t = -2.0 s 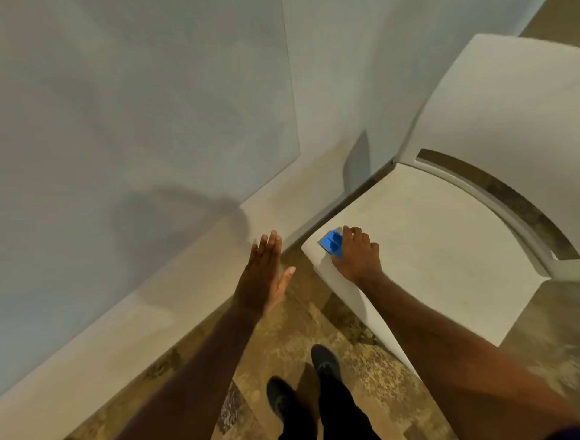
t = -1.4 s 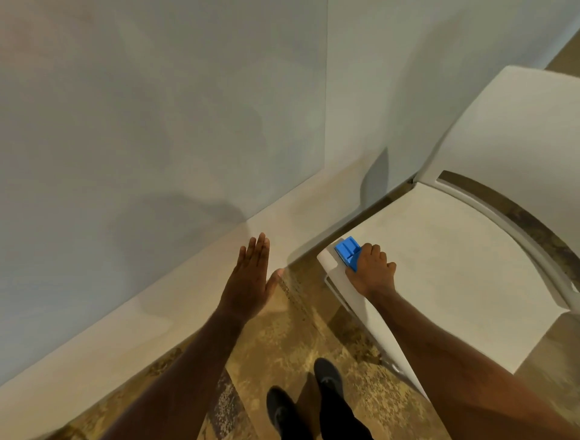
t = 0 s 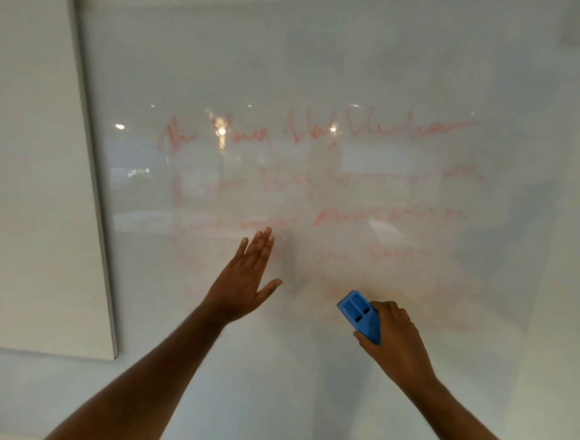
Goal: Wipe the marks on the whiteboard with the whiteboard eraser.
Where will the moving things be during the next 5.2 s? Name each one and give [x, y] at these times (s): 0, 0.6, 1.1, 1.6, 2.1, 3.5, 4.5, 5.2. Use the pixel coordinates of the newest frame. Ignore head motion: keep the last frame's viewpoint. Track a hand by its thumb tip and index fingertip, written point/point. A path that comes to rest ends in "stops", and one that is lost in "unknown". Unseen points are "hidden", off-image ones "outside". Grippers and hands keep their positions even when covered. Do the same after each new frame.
blue whiteboard eraser: [362, 317] [317, 233] [255, 174] [208, 134] [170, 111] [194, 144] [192, 113] [196, 137]
left hand: [280, 276]/[268, 236] [220, 202]/[202, 165] [165, 157]/[142, 123] [161, 159]/[135, 123] stops
right hand: [355, 336]/[371, 309] [309, 248]/[328, 212] [245, 190]/[269, 152] [204, 152]/[216, 119] [170, 127]/[175, 95] [199, 149]/[194, 119] [192, 128]/[194, 96] [198, 148]/[200, 117]

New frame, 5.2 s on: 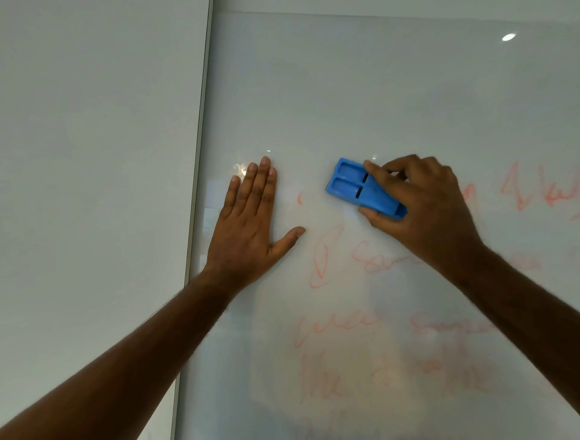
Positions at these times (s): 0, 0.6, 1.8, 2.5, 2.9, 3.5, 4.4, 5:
blue whiteboard eraser: [366, 189] [317, 206] [403, 171] [424, 157] [461, 204] [477, 199] [504, 214] [508, 152]
left hand: [296, 220]/[264, 168] [297, 222]/[266, 169] [291, 218]/[263, 170] [299, 197]/[277, 147] [330, 173]/[304, 123] [390, 168]/[368, 118] [404, 164]/[387, 115] [436, 158]/[410, 108]
right hand: [369, 205]/[377, 161] [325, 223]/[317, 182] [403, 190]/[412, 145] [422, 181]/[433, 136] [472, 218]/[470, 173] [490, 218]/[487, 175] [513, 232]/[508, 188] [506, 174]/[519, 126]

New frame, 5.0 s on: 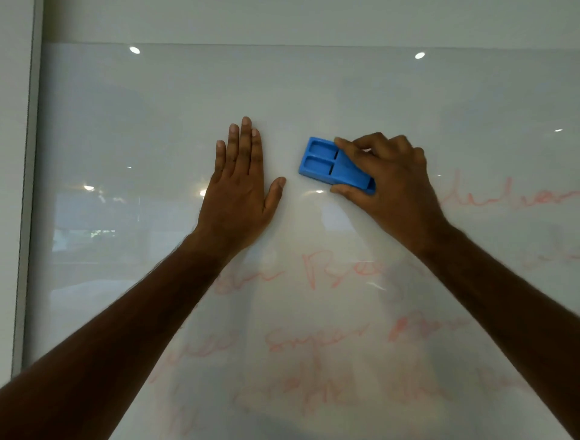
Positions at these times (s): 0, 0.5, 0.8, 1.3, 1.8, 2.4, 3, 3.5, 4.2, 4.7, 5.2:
blue whiteboard eraser: [336, 165] [380, 206] [371, 158] [403, 202] [401, 182] [430, 159] [453, 195] [432, 191] [458, 163] [468, 205] [483, 158]
left hand: [277, 175]/[249, 128] [275, 177]/[248, 131] [276, 178]/[249, 132] [274, 181]/[247, 136] [274, 184]/[248, 137] [297, 188]/[264, 141] [323, 182]/[292, 135] [351, 183]/[323, 136] [363, 187]/[334, 139] [366, 191]/[338, 143] [386, 184]/[358, 135]
right hand: [336, 186]/[343, 140] [385, 219]/[389, 174] [369, 176]/[382, 133] [408, 215]/[415, 170] [404, 202]/[409, 157] [431, 178]/[443, 133] [459, 210]/[462, 164] [439, 212]/[444, 166] [457, 180]/[476, 134] [483, 225]/[484, 179] [493, 177]/[504, 132]

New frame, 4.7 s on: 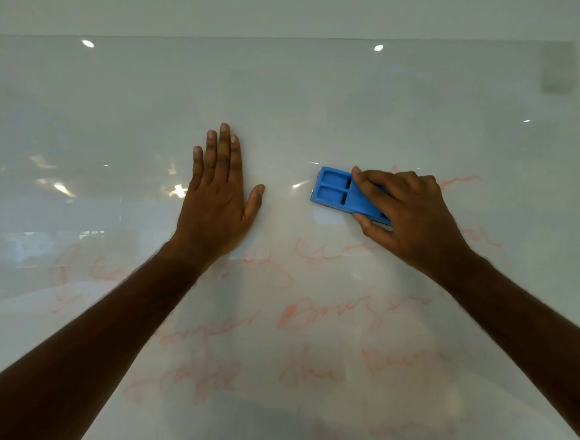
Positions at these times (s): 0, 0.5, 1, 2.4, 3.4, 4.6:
blue whiteboard eraser: [350, 193] [365, 148] [400, 186] [412, 202] [465, 189] [502, 167]
left hand: [256, 182]/[227, 136] [276, 175]/[246, 127] [280, 179]/[254, 135] [305, 179]/[280, 135] [309, 186]/[285, 140] [309, 187]/[287, 142]
right hand: [363, 213]/[363, 168] [373, 165]/[382, 121] [412, 197]/[414, 153] [426, 221]/[428, 179] [479, 204]/[483, 161] [497, 189]/[525, 151]

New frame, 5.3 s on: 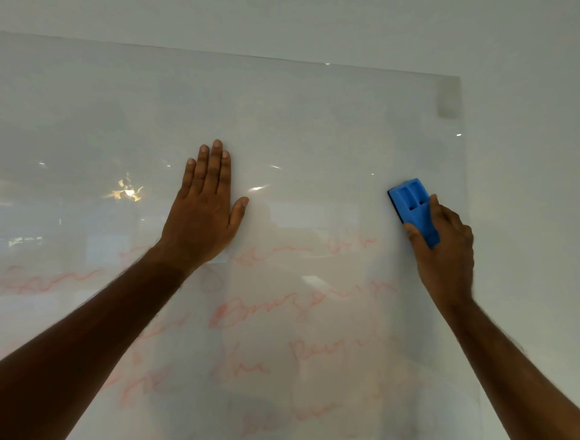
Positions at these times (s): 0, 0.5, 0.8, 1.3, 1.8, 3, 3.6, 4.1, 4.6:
blue whiteboard eraser: [415, 210] [402, 231] [346, 213] [373, 214] [353, 253] [289, 247] [275, 235] [281, 250] [264, 277]
left hand: [241, 195]/[219, 152] [241, 195]/[218, 152] [241, 195]/[219, 153] [240, 197]/[219, 154] [239, 199]/[219, 155] [236, 200]/[220, 156] [231, 202]/[222, 158] [172, 179]/[152, 135] [141, 190]/[126, 144]
right hand: [412, 225]/[438, 198] [400, 243]/[422, 211] [349, 229]/[366, 195] [373, 230]/[388, 196] [361, 271]/[363, 235] [299, 264]/[297, 228] [285, 248]/[289, 213] [288, 258]/[288, 223] [274, 286]/[270, 253]

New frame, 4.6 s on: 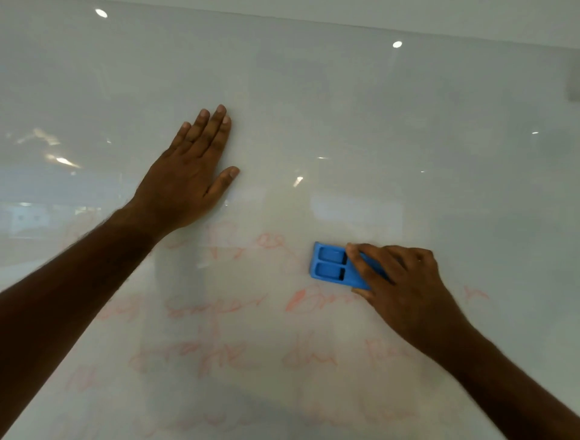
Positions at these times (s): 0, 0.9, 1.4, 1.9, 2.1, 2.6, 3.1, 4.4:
blue whiteboard eraser: [348, 267] [337, 246] [294, 267] [262, 229] [266, 265] [232, 225] [256, 219] [199, 264]
left hand: [232, 165]/[221, 116] [224, 170]/[214, 124] [213, 174]/[211, 129] [179, 158]/[173, 112] [161, 161]/[153, 115] [159, 162]/[149, 116] [158, 161]/[148, 116] [85, 151]/[74, 103]
right hand: [357, 278]/[357, 241] [346, 256]/[346, 215] [304, 280]/[301, 242] [271, 251]/[273, 209] [280, 280]/[276, 241] [242, 244]/[244, 200] [261, 235]/[265, 194] [209, 278]/[207, 240]

